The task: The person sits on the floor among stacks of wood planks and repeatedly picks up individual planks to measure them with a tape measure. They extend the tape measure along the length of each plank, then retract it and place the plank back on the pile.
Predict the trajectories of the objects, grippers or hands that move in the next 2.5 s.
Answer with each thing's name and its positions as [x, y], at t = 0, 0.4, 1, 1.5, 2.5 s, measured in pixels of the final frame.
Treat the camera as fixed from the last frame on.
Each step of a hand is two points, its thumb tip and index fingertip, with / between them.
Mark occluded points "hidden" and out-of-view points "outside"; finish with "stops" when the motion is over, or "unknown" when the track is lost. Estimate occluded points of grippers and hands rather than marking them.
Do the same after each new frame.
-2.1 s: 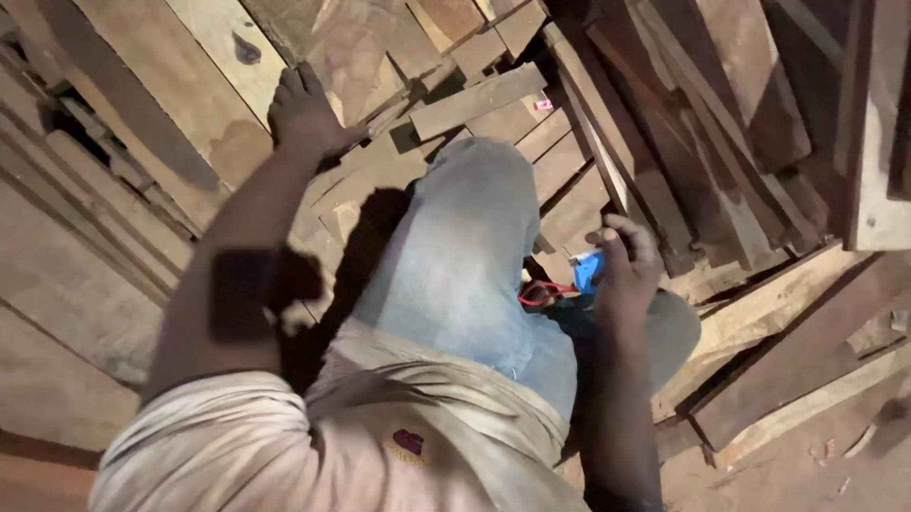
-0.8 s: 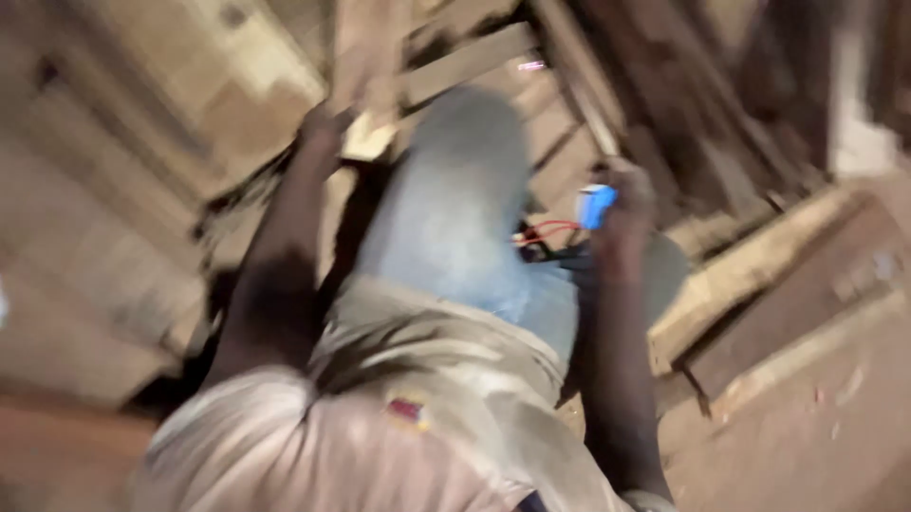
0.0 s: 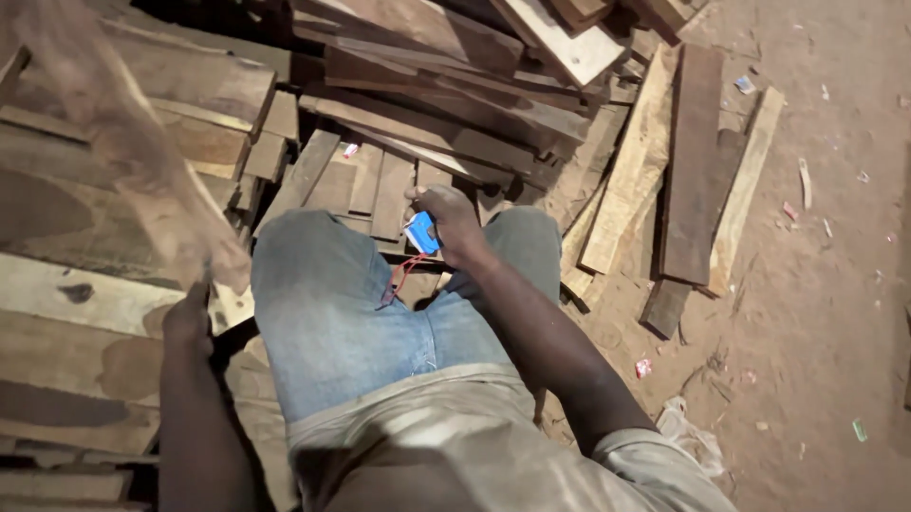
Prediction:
blue tape measure: [421, 233] [416, 225] [405, 238] [399, 216] [447, 214]
brown plank with rough pale end: [128, 142] [158, 236] [167, 222] [191, 208] [153, 179]
left hand: [200, 283]/[210, 294] [164, 279]/[179, 280] [187, 244]/[216, 223] [230, 225]/[233, 229] [284, 231]/[286, 233]
right hand: [422, 192]/[411, 199] [411, 194]/[397, 195] [394, 197]/[383, 203] [401, 194]/[388, 197] [449, 220]/[440, 205]

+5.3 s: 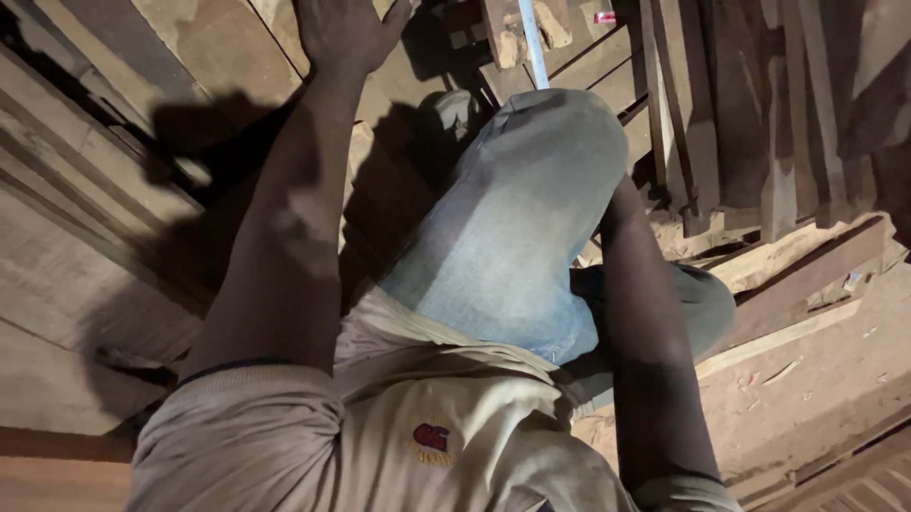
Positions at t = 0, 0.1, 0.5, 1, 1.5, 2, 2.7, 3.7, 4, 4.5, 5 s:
blue tape measure: hidden hidden [563, 154] [587, 240] [566, 227] [590, 255] [620, 296] [693, 511] [685, 487] [727, 389] [650, 343]
brown plank with rough pale end: [524, 28] [524, 28] [524, 28] [524, 28] [524, 28] [422, 9] [570, 86] outside outside stops
right hand: [535, 146]/[536, 125] [533, 148]/[534, 126] [562, 163]/[561, 149] [581, 243]/[591, 219] [557, 246]/[565, 220] [579, 252]/[595, 244] [614, 296]/[616, 285] [714, 504]/[710, 501] [721, 491]/[715, 475] [778, 370]/[760, 350] [687, 312]/[680, 296]

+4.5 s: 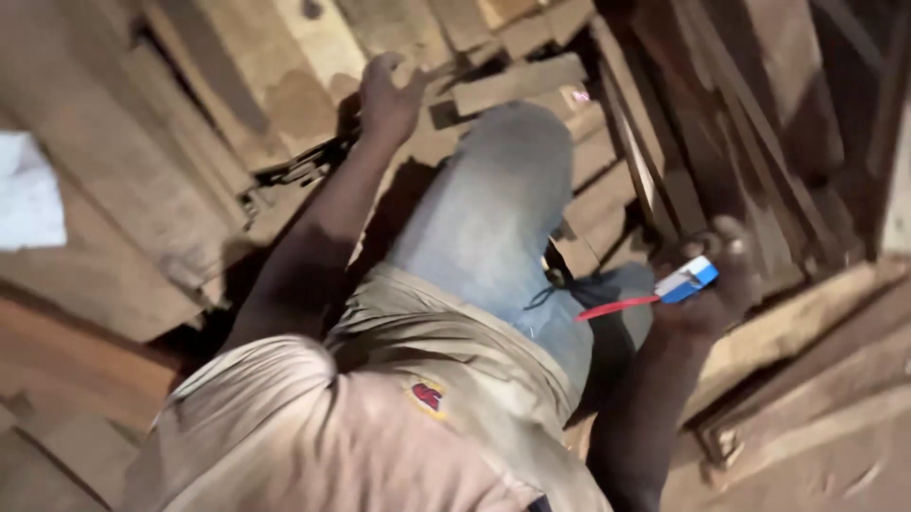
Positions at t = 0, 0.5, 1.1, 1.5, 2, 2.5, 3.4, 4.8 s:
blue tape measure: [686, 280] [601, 239] [601, 232] [595, 233] [595, 231] [603, 237] [598, 237] [574, 235]
tan plank with round brown patch: [263, 64] [263, 64] [263, 64] [279, 59] [315, 49] [373, 39] [429, 16] outside
left hand: [421, 76]/[395, 62] [352, 60]/[286, 43] [349, 106]/[291, 58] [323, 102]/[303, 69] [354, 75]/[345, 45] [471, 84]/[465, 64] [472, 63]/[460, 70] [401, 26]/outside
right hand: [731, 249]/[709, 233] [628, 199]/[624, 191] [619, 192]/[620, 182] [612, 193]/[612, 183] [610, 187]/[613, 175] [621, 196]/[624, 187] [615, 199]/[619, 186] [587, 201]/[596, 190]

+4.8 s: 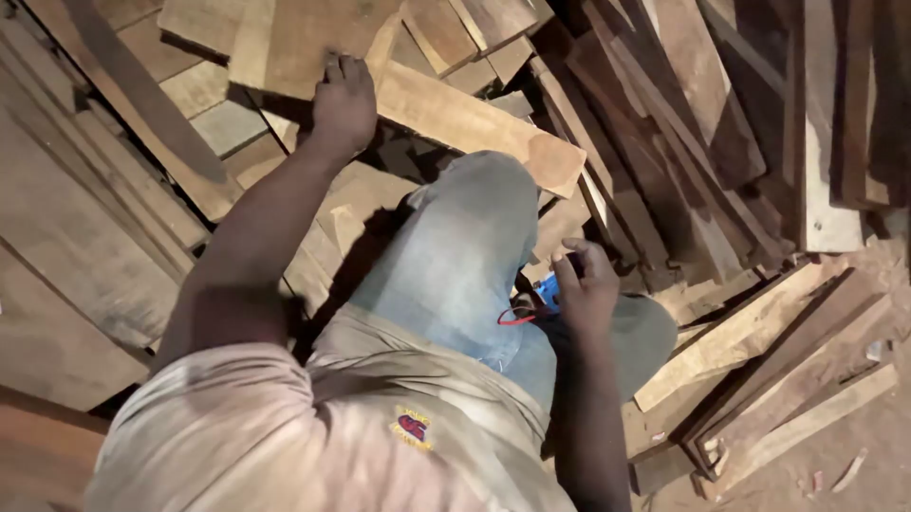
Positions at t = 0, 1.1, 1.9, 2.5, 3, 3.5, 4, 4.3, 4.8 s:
blue tape measure: [549, 290] [560, 294] [566, 301] [596, 322] [537, 320] outside outside [633, 293] [594, 304]
wide orange-brown board with pale edges: [313, 43] [333, 94] [504, 101] [540, 149] [501, 127] [678, 233] hidden hidden hidden
left hand: [359, 95]/[349, 64] [313, 95]/[303, 85] [520, 168]/[545, 185] [508, 235]/[527, 270] [421, 113]/[443, 93] [587, 188]/[615, 150] [770, 184]/[808, 169] [531, 184]/[534, 174] [577, 287]/[567, 241]
right hand: [558, 257]/[565, 244] [569, 260]/[576, 246] [582, 258]/[574, 245] [633, 268]/[601, 263] [554, 274]/[543, 277] outside/[604, 426] outside [698, 267]/[668, 247] [572, 299]/[596, 280]

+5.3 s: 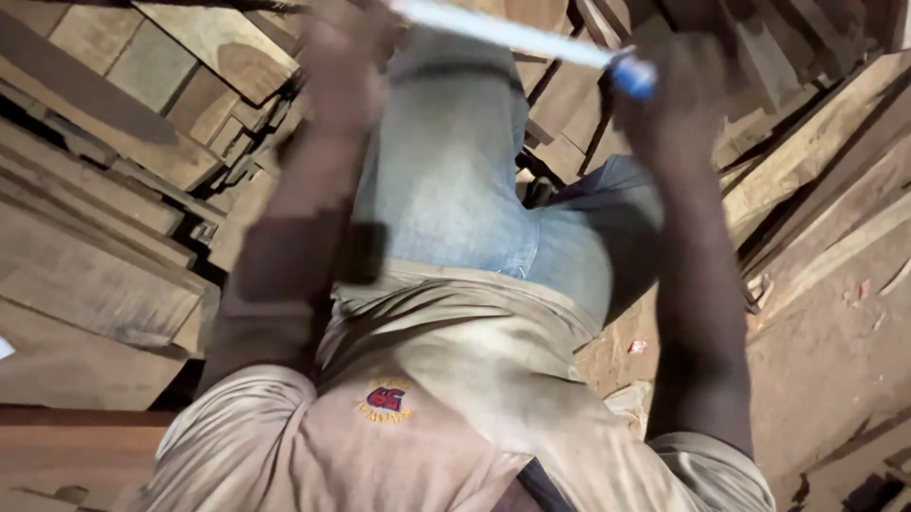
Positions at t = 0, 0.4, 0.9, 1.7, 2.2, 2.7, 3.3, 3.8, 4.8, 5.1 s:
blue tape measure: [633, 75] [721, 86] [566, 18] [599, 33] [599, 31] [599, 28] [589, 97] [576, 98] [666, 415] [674, 409]
left hand: [419, 30]/[409, 30] outside outside [303, 10]/outside [283, 31]/[186, 3] [307, 4]/outside [346, 44]/[306, 32] outside outside/[899, 341] [797, 498]/[898, 451]
right hand: [627, 74]/[642, 66] [726, 86]/[722, 76] [567, 17]/[564, 10] [611, 32]/[613, 30] unknown

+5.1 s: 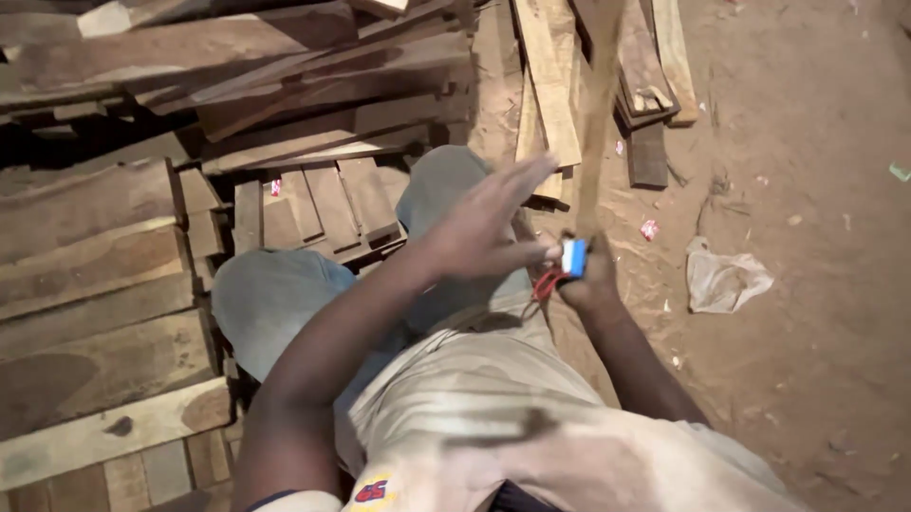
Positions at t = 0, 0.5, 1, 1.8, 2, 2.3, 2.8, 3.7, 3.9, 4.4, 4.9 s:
blue tape measure: [572, 257] [531, 196] [355, 263] [328, 312] [328, 309] [328, 310] [304, 317] [275, 198] [266, 200] [286, 283] [535, 261]
tan plank with round brown patch: [601, 100] [453, 232] outside outside outside outside outside outside outside hidden hidden
long plank with dark stripe: [199, 498] [199, 498] [199, 498] outside outside outside outside [143, 282] [139, 264] [89, 363] [279, 237]
left hand: [549, 247]/[546, 151] [155, 272]/[116, 271] [73, 481]/outside [32, 419]/[61, 464] outside/[31, 448] [28, 367]/[66, 423] [76, 293]/[103, 356] [242, 209]/[267, 194] [124, 334]/[117, 334] outside/[20, 431] [139, 302]/[138, 268]
right hand: [592, 228]/[572, 232] [552, 150]/[512, 159] [337, 216]/[326, 228] [292, 275]/[292, 276] [292, 273]/[293, 275] [287, 280]/[290, 278] [276, 309]/[269, 292] [223, 157]/[203, 144] [222, 168]/[199, 148] [253, 249]/[230, 183] [560, 229]/[579, 186]

